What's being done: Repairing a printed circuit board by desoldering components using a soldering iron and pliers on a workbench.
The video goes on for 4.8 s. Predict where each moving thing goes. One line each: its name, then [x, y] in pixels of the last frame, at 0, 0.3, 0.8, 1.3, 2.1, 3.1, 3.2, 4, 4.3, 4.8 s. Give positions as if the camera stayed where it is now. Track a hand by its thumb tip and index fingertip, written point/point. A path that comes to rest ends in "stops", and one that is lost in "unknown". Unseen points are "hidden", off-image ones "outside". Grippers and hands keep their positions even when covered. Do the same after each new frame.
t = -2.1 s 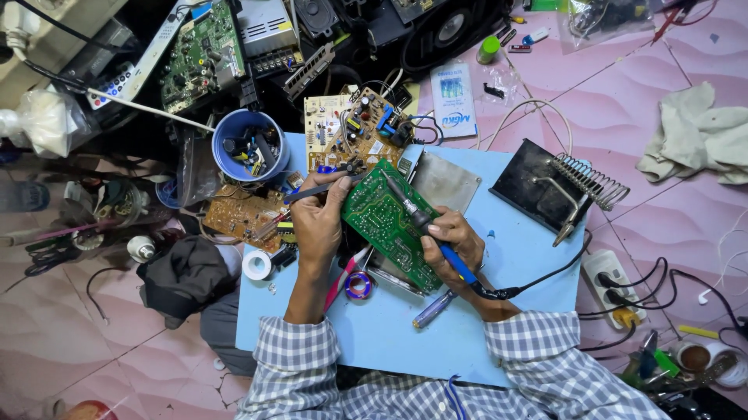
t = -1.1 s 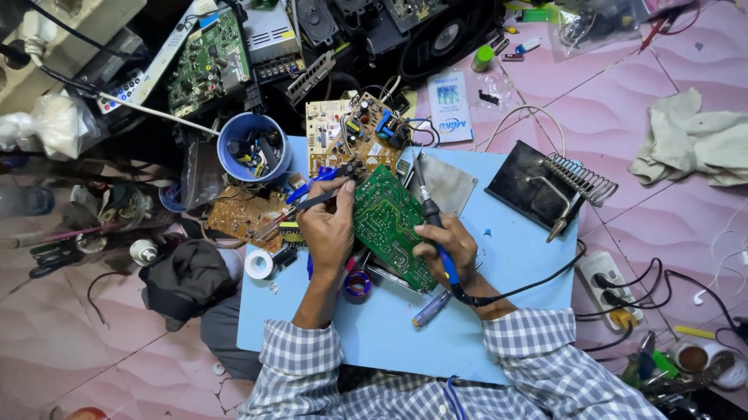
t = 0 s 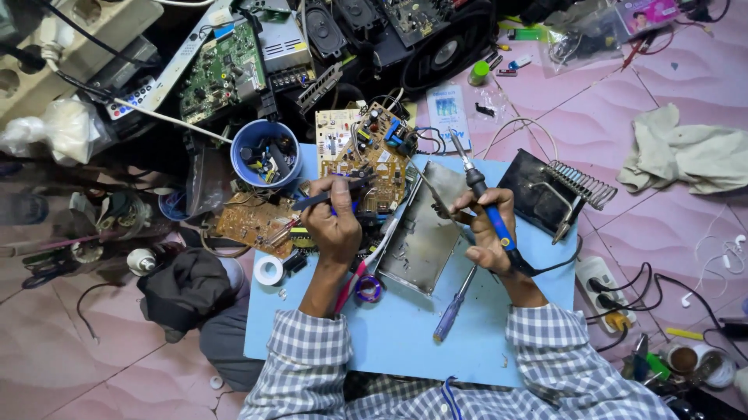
green and brown circuit board: [442, 204] [447, 208] [465, 216] [469, 222] [453, 234] [448, 235] [440, 236] [498, 222] [504, 217] [495, 215]
blue-handled soldering iron: [487, 204] [491, 201] [499, 203] [507, 218] [487, 219] [485, 217] [482, 219] [452, 183] [440, 168] [474, 195]
metal tweezers: [331, 194] [351, 207] [369, 224] [371, 243] [375, 217] [362, 217] [363, 216] [369, 233] [374, 233] [379, 232]
left hand: [336, 180]/[348, 181] [361, 195]/[367, 192] [390, 214]/[385, 200] [392, 221]/[392, 209] [389, 201]/[389, 194] [392, 204]/[390, 199] [391, 202]/[389, 197] [394, 213]/[399, 206] [398, 214]/[404, 207] [404, 213]/[409, 206]
right hand: [465, 255]/[484, 201] [480, 255]/[486, 197] [498, 241]/[490, 191] [499, 249]/[486, 191] [491, 272]/[480, 210] [497, 282]/[482, 213] [487, 289]/[481, 217] [505, 257]/[481, 195] [496, 247]/[477, 195] [500, 249]/[484, 200]

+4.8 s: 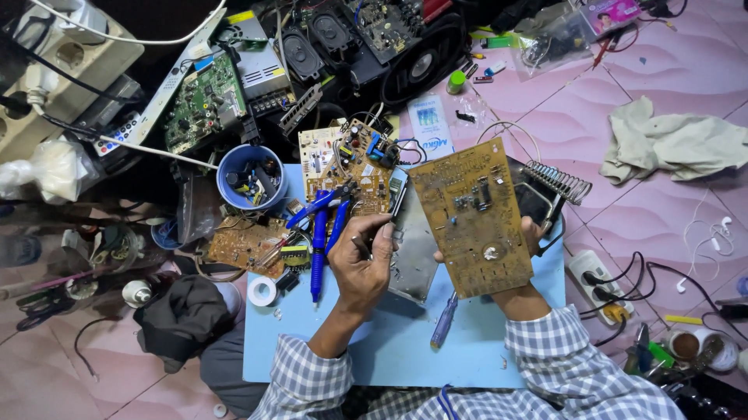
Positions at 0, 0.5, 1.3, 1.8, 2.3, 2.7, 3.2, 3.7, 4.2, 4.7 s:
green and brown circuit board: [473, 219] [453, 228] [457, 224] [440, 236] [430, 242] [446, 238] [447, 241] [436, 244] [411, 245] [414, 246]
blue-handled soldering iron: [452, 201] [491, 227] [502, 228] [474, 227] [468, 233] [479, 237] [480, 237] [473, 238] [464, 253] [460, 252]
metal tweezers: [362, 245] [372, 237] [371, 198] [394, 220] [395, 227] [391, 238] [387, 230] [394, 231] hidden hidden
left hand: [385, 224]/[389, 217] [391, 220]/[394, 214] [399, 201]/[391, 189] [422, 230]/[425, 232] [416, 237]/[415, 239] [415, 236]/[423, 232] [418, 233]/[420, 227] [424, 231]/[426, 228] [424, 233]/[424, 239] [425, 241]/[423, 242]
right hand: [480, 252]/[463, 205] [485, 254]/[469, 212] [489, 243]/[464, 201] [470, 266]/[470, 216] [462, 274]/[465, 224] [475, 249]/[463, 214] [488, 249]/[459, 216] [447, 277]/[466, 229] [421, 304]/[455, 261] [418, 299]/[449, 260]

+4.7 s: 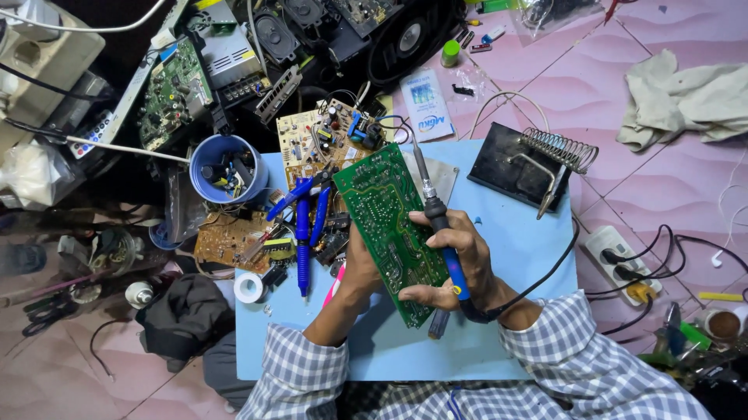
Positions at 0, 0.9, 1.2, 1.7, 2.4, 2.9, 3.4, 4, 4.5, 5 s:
green and brown circuit board: [394, 233] [392, 229] [401, 225] [438, 215] [422, 223] [432, 220] [456, 222] [437, 233] [429, 236] [416, 235]
blue-handled soldering iron: [444, 237] [441, 238] [445, 237] [477, 226] [469, 226] [472, 225] [478, 229] [486, 235] [483, 236] [469, 231]
metal tweezers: hidden hidden hidden [339, 230] [356, 259] [355, 258] [342, 282] [398, 322] [414, 302] [400, 271]
left hand: [405, 226]/[405, 228] [410, 223]/[409, 211] [397, 214]/[408, 203] [352, 215]/[358, 187] [390, 254]/[370, 242] [392, 256]/[371, 239] [382, 283]/[341, 267] [432, 303]/[403, 286] [440, 290]/[413, 280] [416, 258]/[410, 248]
right hand: [400, 291]/[431, 246] [396, 290]/[428, 243] [400, 303]/[436, 243] [475, 268]/[469, 211] [462, 292]/[466, 221] [480, 271]/[462, 212] [514, 262]/[477, 210] [499, 309]/[486, 233] [476, 309]/[479, 236] [434, 295]/[459, 227]

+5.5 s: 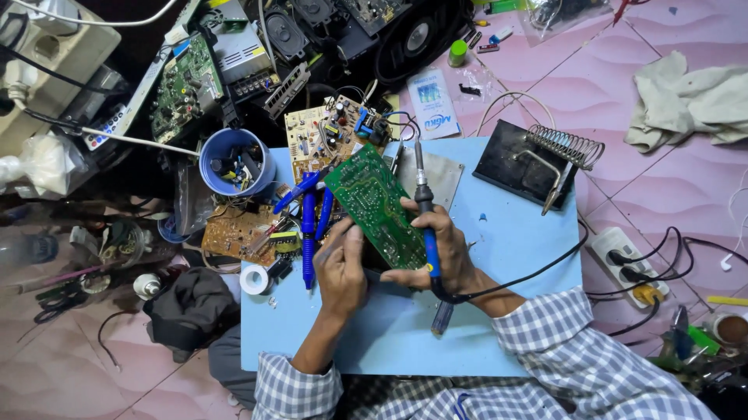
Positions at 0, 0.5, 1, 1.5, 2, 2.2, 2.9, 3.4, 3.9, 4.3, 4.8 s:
blue-handled soldering iron: [428, 226] [419, 223] [437, 225] [465, 224] [466, 233] [464, 237] [464, 237] [451, 257] stops
metal tweezers: [333, 245] [322, 241] [312, 241] [314, 239] [310, 230] [310, 231] [311, 232] [311, 234] [315, 240] stops
left hand: [350, 233]/[363, 225] [339, 224]/[354, 210] [335, 221]/[352, 214] [338, 220]/[354, 214] [335, 213]/[352, 210] [335, 213]/[353, 211] [335, 215]/[352, 213] [335, 219]/[351, 214] [337, 224]/[353, 219] stops
right hand: [385, 276]/[418, 226] [382, 260]/[407, 219] [432, 240]/[439, 208] [470, 228]/[454, 210] [456, 234]/[458, 221] [449, 235]/[458, 229] [451, 231]/[457, 229] [433, 257]/[441, 249] stops

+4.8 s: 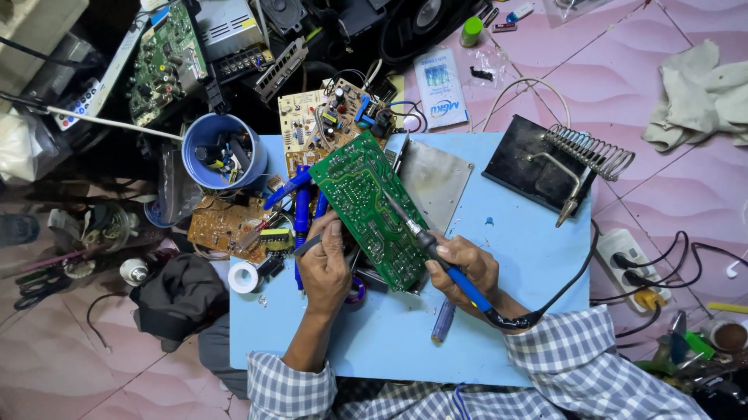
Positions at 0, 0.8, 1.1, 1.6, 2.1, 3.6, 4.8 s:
green and brown circuit board: [372, 210] [371, 210] [372, 211] [373, 210] [373, 209] [389, 207] [369, 224]
blue-handled soldering iron: [448, 266] [447, 266] [447, 266] [454, 261] [456, 260] [436, 242] [435, 261]
metal tweezers: [310, 245] [317, 250] [322, 254] [319, 251] [319, 251] [338, 248] hidden
left hand: [334, 227]/[351, 221] [338, 228]/[352, 216] [344, 229]/[351, 216] [341, 228]/[352, 216] [342, 227]/[352, 214] [363, 228]/[374, 216] [380, 205]/[383, 206]
right hand: [431, 263]/[437, 254] [432, 263]/[437, 255] [431, 262]/[437, 253] [438, 258]/[445, 252] [443, 254]/[450, 252] [388, 291]/[420, 240] [391, 309]/[420, 268]

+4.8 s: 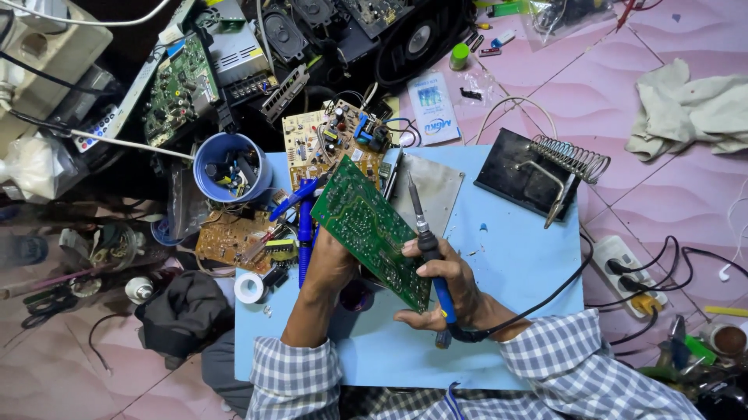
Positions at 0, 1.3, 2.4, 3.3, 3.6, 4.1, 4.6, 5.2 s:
green and brown circuit board: [372, 233] [394, 212] [383, 205] [401, 208] [391, 207] [395, 206] [410, 199] [406, 210]
blue-handled soldering iron: [435, 267] [451, 239] [433, 251] [434, 259] [427, 262] [439, 260] [450, 259] [435, 267]
metal tweezers: hidden [358, 208] [355, 212] [369, 224] [362, 223] [354, 217] [363, 226] [359, 212]
left hand: [381, 215]/[384, 216] [378, 220]/[390, 209] [380, 226]/[385, 226] [394, 235]/[400, 228] [390, 238]/[391, 226] [370, 227]/[384, 217] [372, 284]/[392, 211] [368, 243]/[381, 222]
right hand: [394, 315]/[421, 274] [404, 284]/[438, 231] [404, 294]/[414, 249] [400, 283]/[413, 262] [388, 295]/[408, 261] [389, 297]/[421, 262] [395, 293]/[437, 257] [422, 318]/[420, 270]

